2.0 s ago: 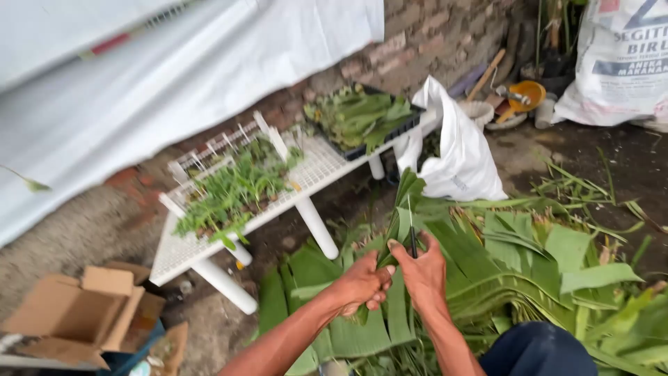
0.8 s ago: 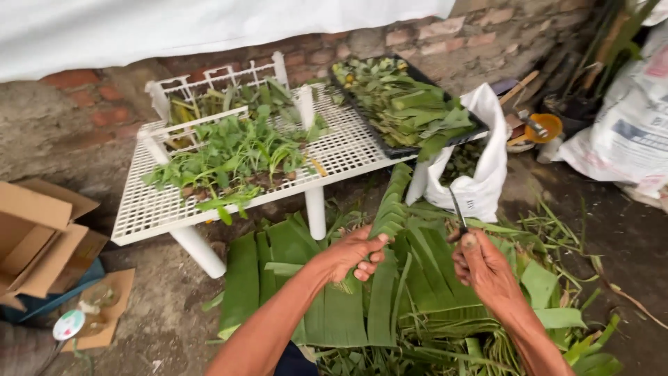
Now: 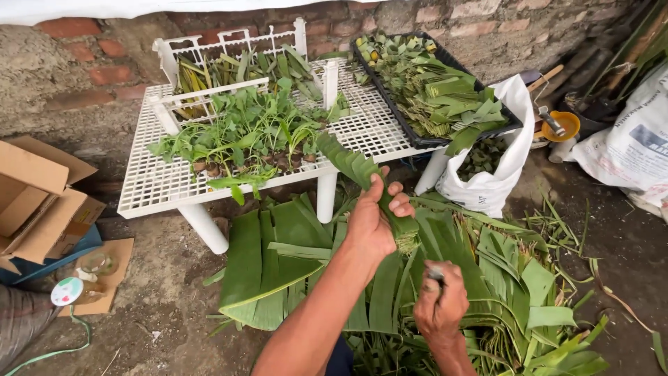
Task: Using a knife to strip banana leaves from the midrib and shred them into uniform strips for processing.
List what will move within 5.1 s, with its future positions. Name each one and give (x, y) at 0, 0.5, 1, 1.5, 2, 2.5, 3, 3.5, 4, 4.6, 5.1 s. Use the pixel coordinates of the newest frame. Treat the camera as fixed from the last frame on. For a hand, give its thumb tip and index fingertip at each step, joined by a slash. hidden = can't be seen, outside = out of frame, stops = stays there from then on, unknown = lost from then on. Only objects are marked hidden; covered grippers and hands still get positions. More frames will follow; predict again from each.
black-handled knife: (435, 276) (422, 263) (437, 293) (509, 271) (479, 290) (464, 287) (463, 286) (457, 284) (453, 286) (459, 294) (484, 368)
folded bundle of banana leaf strips: (371, 186) (384, 194) (373, 200) (406, 191) (472, 249) (466, 254) (469, 255) (455, 260) (457, 264) (426, 306) outside
left hand: (377, 174)/(385, 171) (397, 181)/(406, 181) (385, 190)/(396, 189) (422, 217)/(429, 218) (456, 280)/(458, 289) (447, 280)/(449, 292) (449, 282)/(449, 295) (446, 279)/(439, 276) (444, 280)/(437, 280) (453, 308)/(432, 291) outside
right hand: (433, 284)/(428, 265) (428, 267)/(427, 268) (438, 296)/(431, 286) (509, 287)/(494, 289) (492, 292)/(480, 291) (474, 294)/(461, 270) (474, 296)/(461, 266) (468, 285)/(459, 262) (467, 292)/(458, 269) (461, 316)/(463, 276) outside

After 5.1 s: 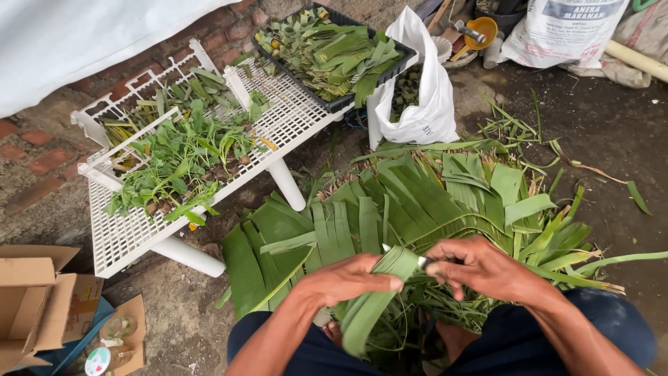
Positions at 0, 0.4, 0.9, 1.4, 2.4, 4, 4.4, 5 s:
black-handled knife: (422, 262) (444, 296) (510, 244) (480, 268) (469, 269) hidden (480, 195) (437, 253)
folded bundle of banana leaf strips: (378, 290) (395, 321) (384, 363) (397, 327) (435, 262) hidden (456, 182) (402, 239)
left hand: (397, 288)/(407, 284) (417, 324)/(382, 306) outside (419, 296)/(390, 300) (349, 240)/(379, 237) (344, 31)/(334, 7) (367, 33)/(361, 37) (408, 239)/(414, 230)
right hand: (433, 273)/(428, 277) (450, 306)/(450, 314) (516, 264)/(506, 254) (486, 283)/(476, 286) (437, 292)/(433, 278) unknown

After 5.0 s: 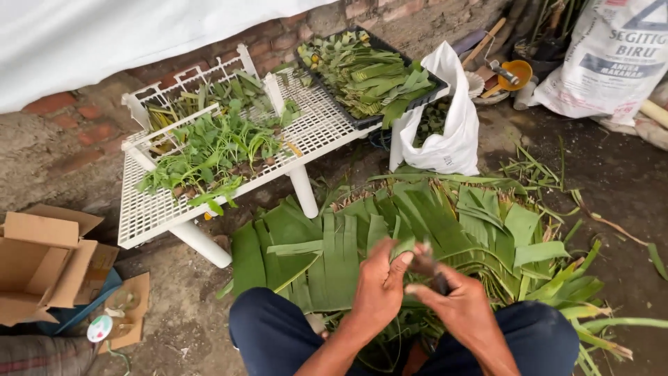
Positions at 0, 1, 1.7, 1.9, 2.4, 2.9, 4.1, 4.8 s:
black-handled knife: (436, 276) (458, 285) (508, 289) (524, 303) (497, 324) (467, 304) (475, 295) (439, 288)
folded bundle of banana leaf strips: (405, 256) (408, 253) (447, 254) (455, 261) (462, 268) (396, 260) (408, 253) (394, 248)
left hand: (410, 256)/(417, 248) (404, 257)/(426, 242) (453, 244)/(472, 236) (452, 230)/(471, 240) (449, 235)/(476, 243) (403, 263)/(421, 241) (414, 249)/(438, 258) (405, 240)/(414, 247)
right hand: (410, 294)/(413, 256) (428, 291)/(417, 285) (471, 302)/(462, 282) (494, 314)/(480, 289) (474, 328)/(486, 327) (432, 312)/(430, 289) (434, 306)/(436, 288) (415, 306)/(412, 284)

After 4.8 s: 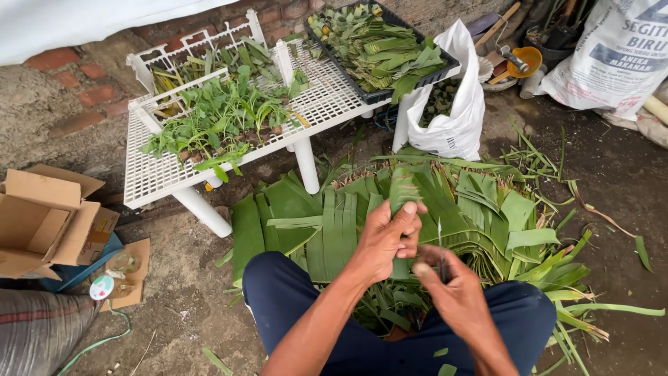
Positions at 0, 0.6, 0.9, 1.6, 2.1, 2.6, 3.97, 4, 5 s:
black-handled knife: (441, 256) (446, 260) (429, 248) (428, 249) (421, 244) (433, 255) (422, 241) (423, 237) (462, 190)
folded bundle of banana leaf strips: (403, 214) (403, 254) (395, 260) (407, 244) (406, 245) (406, 247) (392, 213) (395, 210) (427, 38)
left hand: (415, 206)/(422, 214) (425, 251)/(426, 265) (418, 233)/(421, 267) (418, 243)/(419, 261) (421, 246)/(419, 262) (420, 249)/(413, 266) (398, 192)/(407, 199) (402, 191)/(410, 198) (435, 46)/(419, 36)
right hand: (418, 270)/(415, 253) (453, 264)/(433, 241) (436, 261)/(423, 227) (432, 265)/(422, 223) (436, 270)/(424, 228) (435, 273)/(438, 220) (405, 248)/(403, 244) (401, 247)/(402, 246) (445, 188)/(437, 193)

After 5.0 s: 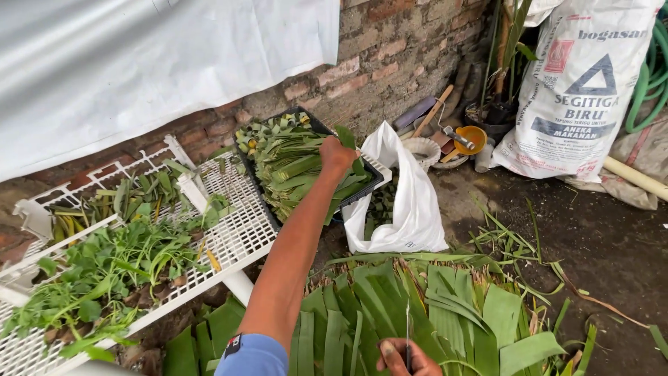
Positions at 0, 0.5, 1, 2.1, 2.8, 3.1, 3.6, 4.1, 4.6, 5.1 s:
black-handled knife: (408, 345) (411, 344) (414, 343) (396, 338) (393, 338) (404, 334) (428, 339) (413, 355) outside outside
folded bundle of banana leaf strips: (348, 148) (360, 167) (352, 168) (352, 168) (352, 168) (352, 168) (352, 168) (352, 168) hidden hidden
pale split banana leaf section: (322, 343) (322, 343) (322, 343) (322, 343) (322, 343) (322, 343) (322, 343) (322, 343) (322, 343) (323, 363)
left hand: (360, 153)/(337, 148) (361, 163)/(351, 150) (364, 223)/(369, 183) (350, 225)/(364, 191) (347, 192)/(342, 173) (358, 186)/(358, 162) outside/(128, 334) outside outside outside

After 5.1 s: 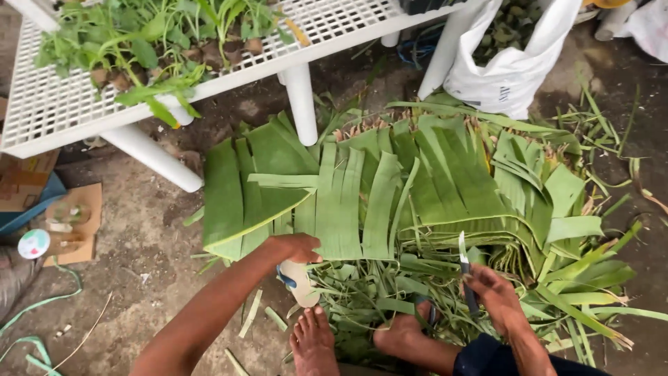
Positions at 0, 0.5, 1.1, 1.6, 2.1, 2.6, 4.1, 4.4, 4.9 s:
black-handled knife: (467, 272) (435, 224) (427, 217) stops
pale split banana leaf section: (355, 204) (352, 206) (353, 210) (356, 211) (351, 207) (337, 210) (365, 227) (371, 228) (371, 226)
left hand: (322, 259)/(318, 243) (289, 237)/(289, 235) (331, 269)/(331, 280) (340, 245)/(334, 245) (335, 235)/(327, 234) (320, 237)/(316, 236) (342, 251)/(340, 243) stops
right hand: (467, 279)/(463, 268) (430, 223)/(435, 222) (379, 264)/(383, 260) (365, 254)/(369, 252) (362, 252)/(362, 247) (378, 226)/(355, 243) (359, 238)/(361, 241) (360, 237)/(363, 243) (364, 245)/(364, 248)

